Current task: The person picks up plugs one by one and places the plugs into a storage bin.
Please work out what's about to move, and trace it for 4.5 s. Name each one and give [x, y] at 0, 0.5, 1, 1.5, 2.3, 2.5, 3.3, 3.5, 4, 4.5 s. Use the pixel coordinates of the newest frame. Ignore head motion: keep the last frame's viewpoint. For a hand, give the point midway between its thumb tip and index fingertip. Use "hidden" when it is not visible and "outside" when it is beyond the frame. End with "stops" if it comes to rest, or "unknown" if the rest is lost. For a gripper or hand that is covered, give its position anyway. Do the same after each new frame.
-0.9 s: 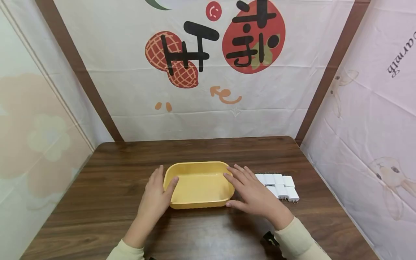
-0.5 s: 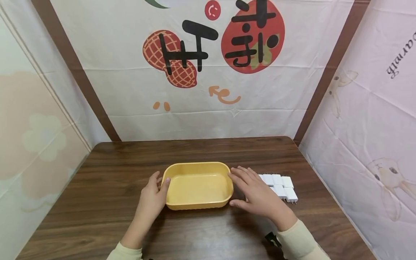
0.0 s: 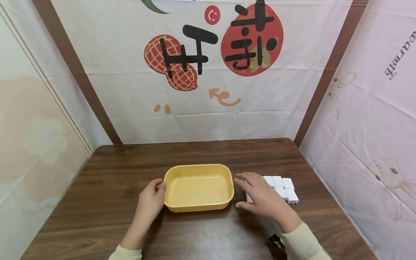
right hand: [227, 191] [232, 192] [235, 193] [237, 196] stops

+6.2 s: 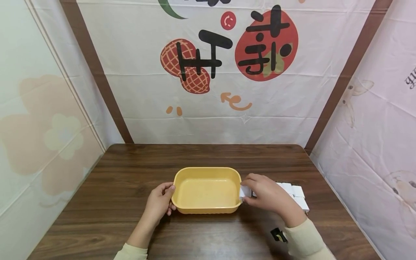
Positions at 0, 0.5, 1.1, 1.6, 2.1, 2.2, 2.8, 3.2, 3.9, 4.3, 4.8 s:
white charger plug: [245, 191] [238, 189] [230, 188] [221, 186] [214, 184] [212, 184] [198, 186] [195, 187] [190, 192] [188, 194] [188, 197]
right hand: [233, 192] [226, 189] [219, 188] [210, 188] [202, 185] [200, 185] [187, 186] [183, 188] [179, 191] [180, 193] [179, 197]

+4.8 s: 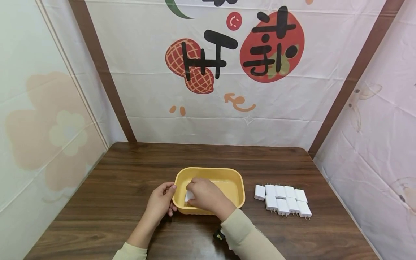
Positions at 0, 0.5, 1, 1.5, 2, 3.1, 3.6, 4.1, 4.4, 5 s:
right hand: [180, 197] [179, 198] [178, 199] [178, 199] [177, 200] [179, 198] [184, 193] [193, 185] [199, 182] [214, 181]

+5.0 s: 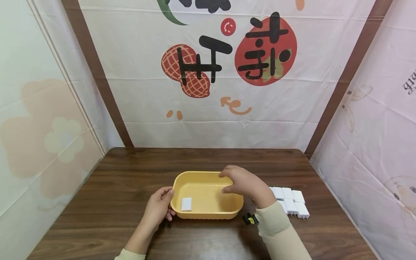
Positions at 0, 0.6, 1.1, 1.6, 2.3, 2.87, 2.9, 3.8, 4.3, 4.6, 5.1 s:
white charger plug: [258, 195] [258, 195] [258, 195] [258, 195] [258, 195] [256, 196] [256, 196] [256, 194] [255, 192] [254, 190] [253, 186]
right hand: [212, 184] [229, 184] [235, 187] [239, 192] [245, 195] [250, 196] [250, 196] [249, 194] [249, 191] [246, 189] [244, 183]

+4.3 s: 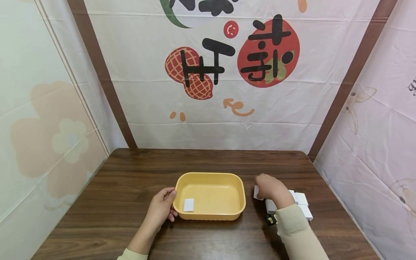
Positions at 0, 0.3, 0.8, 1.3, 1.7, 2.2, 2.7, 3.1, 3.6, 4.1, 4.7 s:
white charger plug: [257, 193] [256, 191] [256, 187] [254, 184] [251, 183] [247, 184] [241, 184] [233, 183] [223, 182] [216, 183] [206, 185]
right hand: [251, 192] [248, 190] [247, 185] [244, 183] [241, 182] [237, 183] [230, 185] [223, 184] [213, 183] [206, 184] [197, 187]

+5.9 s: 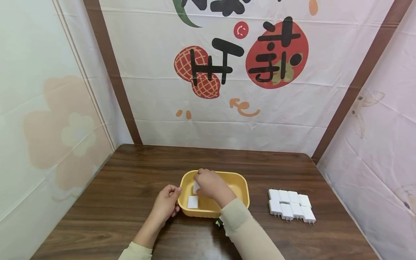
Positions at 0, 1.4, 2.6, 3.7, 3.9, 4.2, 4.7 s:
right hand: [187, 186] [184, 189] [181, 187] [191, 188] [194, 189] [200, 190] [208, 192]

